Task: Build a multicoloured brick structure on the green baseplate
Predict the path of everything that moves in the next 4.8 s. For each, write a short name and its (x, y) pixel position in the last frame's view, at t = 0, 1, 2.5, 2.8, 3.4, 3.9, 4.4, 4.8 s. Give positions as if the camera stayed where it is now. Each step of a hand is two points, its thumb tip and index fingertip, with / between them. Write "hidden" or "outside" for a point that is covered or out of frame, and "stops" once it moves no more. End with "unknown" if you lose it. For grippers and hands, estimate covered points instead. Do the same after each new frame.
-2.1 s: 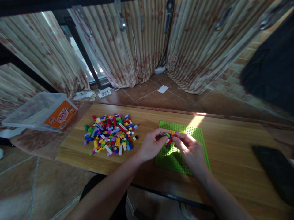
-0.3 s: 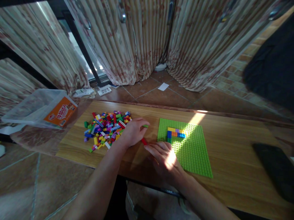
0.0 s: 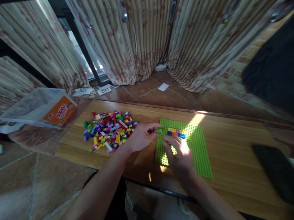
red brick: (143, 140) (141, 136) (143, 131) (167, 133) (193, 140) (187, 140) stops
lime green brick: (159, 131) hidden (151, 145) hidden hidden hidden hidden hidden
left hand: (157, 133)/(163, 127) (164, 138)/(170, 131) (142, 134)/(144, 134) (168, 138)/(167, 138) (166, 141)/(166, 132) (168, 149)/(170, 132) stops
right hand: (165, 143)/(162, 139) (192, 139)/(189, 137) (158, 148)/(152, 144) (169, 137)/(167, 135) (192, 137)/(190, 143) (187, 138)/(186, 138) (188, 136)/(186, 137) (187, 137)/(187, 139)

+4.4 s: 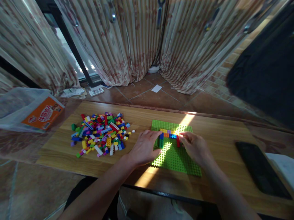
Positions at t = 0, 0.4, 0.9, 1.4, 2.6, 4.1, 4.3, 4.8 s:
left hand: (160, 151)/(163, 133) (160, 150)/(163, 134) (160, 151)/(163, 135) (161, 151)/(163, 134) (160, 151)/(163, 135) (111, 129)/(116, 127) (112, 130)/(116, 129) (115, 127)/(115, 127)
right hand: (179, 137)/(177, 138) (178, 137)/(178, 140) (177, 138)/(178, 141) (178, 136)/(181, 142) (177, 137)/(180, 143) (180, 134)/(181, 137) stops

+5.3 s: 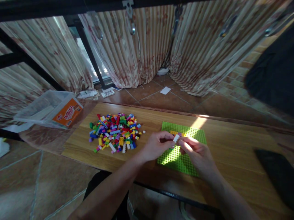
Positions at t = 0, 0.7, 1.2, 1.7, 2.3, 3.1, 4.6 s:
long white brick: (176, 139) (188, 148) (186, 148) (186, 147) (186, 146) (185, 144) hidden
left hand: (177, 143)/(177, 143) (177, 153)/(180, 145) (181, 161)/(185, 147) (181, 161)/(185, 147) (178, 158)/(182, 145) (180, 163)/(182, 147) (184, 158)/(189, 144)
right hand: (179, 141)/(175, 142) (189, 143)/(190, 147) (186, 143)/(188, 146) (189, 143)/(190, 146) (190, 143)/(191, 148) (184, 148)/(189, 157) (188, 148)/(189, 156)

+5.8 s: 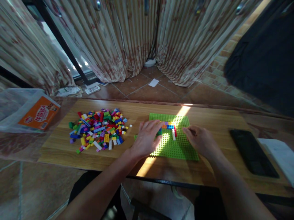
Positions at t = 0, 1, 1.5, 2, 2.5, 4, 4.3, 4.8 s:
lime green brick: (136, 137) (140, 132) (148, 131) (155, 130) (139, 127) stops
small yellow brick: hidden hidden hidden hidden hidden (149, 128) (165, 138) (173, 137)
left hand: (160, 136)/(164, 123) (138, 135)/(142, 135) (160, 139)/(164, 136) (153, 134)/(158, 128) (127, 124)/(133, 119) (145, 129)/(147, 129) (163, 136)/(165, 138) (162, 135)/(164, 135)
right hand: (183, 129)/(188, 138) (170, 133)/(169, 133) (179, 126)/(178, 128) (171, 134)/(171, 133) (170, 136)/(170, 135) (171, 133)/(169, 132) (165, 139)/(164, 139) (175, 135)/(174, 140)

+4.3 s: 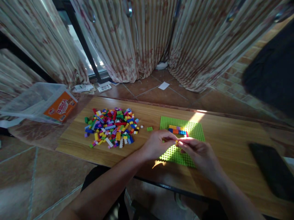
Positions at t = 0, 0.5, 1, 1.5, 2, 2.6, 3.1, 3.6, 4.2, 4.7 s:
small yellow brick: (177, 143) (186, 142) (190, 145) stops
left hand: (175, 141)/(178, 143) (175, 140)/(177, 140) (166, 138)/(169, 135) (166, 139)/(170, 136) (166, 139)/(170, 136) (166, 140)/(170, 136) (166, 139)/(170, 136) (166, 139)/(170, 136) (155, 130)/(159, 125) (147, 130)/(152, 130)
right hand: (178, 144)/(176, 143) (188, 141)/(186, 146) (192, 144)/(191, 149) (189, 143)/(189, 149) (189, 142)/(190, 149) (188, 142)/(189, 149) (188, 144)/(189, 149) (188, 144)/(189, 150) (188, 142)/(188, 148) (187, 142)/(188, 148)

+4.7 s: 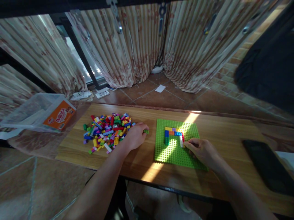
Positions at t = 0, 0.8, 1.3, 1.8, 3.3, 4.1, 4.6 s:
wide yellow brick: (116, 141) (116, 141) hidden hidden (174, 144) stops
left hand: (144, 133)/(148, 133) (115, 134)/(113, 131) (120, 144)/(114, 139) (116, 141)/(117, 137) (161, 141)/(166, 136) (167, 147)/(170, 143) (168, 145)/(169, 145)
right hand: (183, 142)/(184, 149) (184, 143)/(187, 149) (183, 142)/(186, 148) (183, 142)/(185, 148) (175, 143)/(174, 143) (174, 143)/(173, 144) (173, 142)/(173, 143)

